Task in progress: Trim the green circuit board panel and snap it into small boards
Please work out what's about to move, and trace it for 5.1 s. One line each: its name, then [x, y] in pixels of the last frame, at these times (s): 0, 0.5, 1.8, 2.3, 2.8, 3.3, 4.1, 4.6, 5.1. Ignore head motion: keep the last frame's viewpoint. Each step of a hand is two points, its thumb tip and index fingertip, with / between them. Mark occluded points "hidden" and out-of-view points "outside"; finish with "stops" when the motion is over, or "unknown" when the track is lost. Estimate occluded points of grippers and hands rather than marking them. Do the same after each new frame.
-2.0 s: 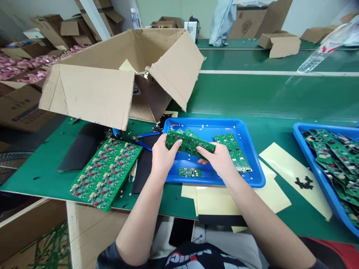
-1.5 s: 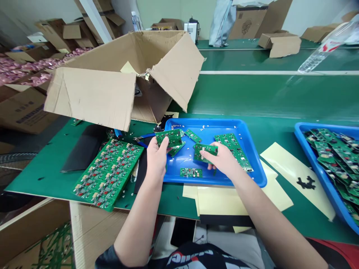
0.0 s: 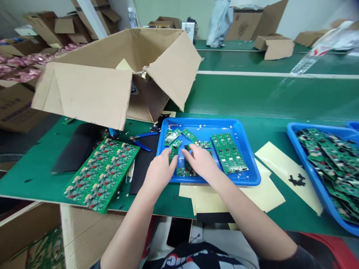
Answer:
narrow green circuit board strip: [188, 155] [208, 153] [201, 147] [196, 154] [208, 156] hidden hidden hidden hidden
wide green circuit board panel: [229, 152] [229, 150] [231, 151] [231, 151] [228, 150] [226, 150] [220, 146] [216, 146] [215, 147]
left hand: [178, 157]/[173, 157] [180, 151]/[174, 146] [205, 156]/[198, 156] [201, 156]/[191, 157] [194, 149]/[185, 150] [219, 153]/[210, 148] [218, 152]/[214, 147] [213, 151]/[206, 152] unknown
right hand: [182, 152]/[189, 156] [216, 150]/[214, 144] [204, 149]/[204, 151] [204, 150]/[207, 150] [226, 149]/[231, 145] [227, 151]/[236, 138] [224, 144]/[224, 141] [221, 145]/[224, 143] [225, 144]/[232, 130]

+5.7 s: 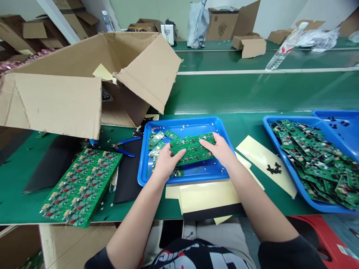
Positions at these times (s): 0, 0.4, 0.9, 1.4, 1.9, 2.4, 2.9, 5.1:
wide green circuit board panel: [194, 149] [193, 148] [194, 150] [195, 149] [183, 156] [186, 148] [185, 147] [187, 153]
green circuit board panel section: hidden hidden hidden hidden [211, 151] [218, 155] stops
left hand: [187, 151]/[181, 144] [186, 152]/[177, 148] [186, 153]/[179, 147] [186, 153]/[176, 148] [184, 159]/[183, 148] [194, 155]/[186, 147] [189, 150]/[182, 147] [184, 160]/[179, 158]
right hand: [201, 140]/[202, 139] [200, 141]/[205, 141] [200, 144]/[207, 144] [202, 144]/[209, 144] [205, 142]/[210, 135] [193, 145]/[194, 150] [190, 146]/[196, 153] unknown

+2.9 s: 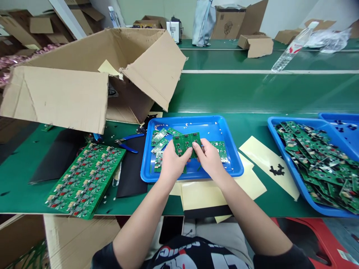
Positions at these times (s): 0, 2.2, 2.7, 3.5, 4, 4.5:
wide green circuit board panel: [187, 144] [191, 150] [190, 151] [188, 145] [193, 147] [192, 144]
green circuit board panel section: [219, 152] [219, 152] [219, 152] [219, 152] [219, 152] [210, 150]
left hand: [192, 148]/[185, 144] [186, 157]/[181, 156] [184, 158]/[179, 159] [183, 147]/[179, 149] [178, 149]/[173, 151] [164, 145]/[162, 143]

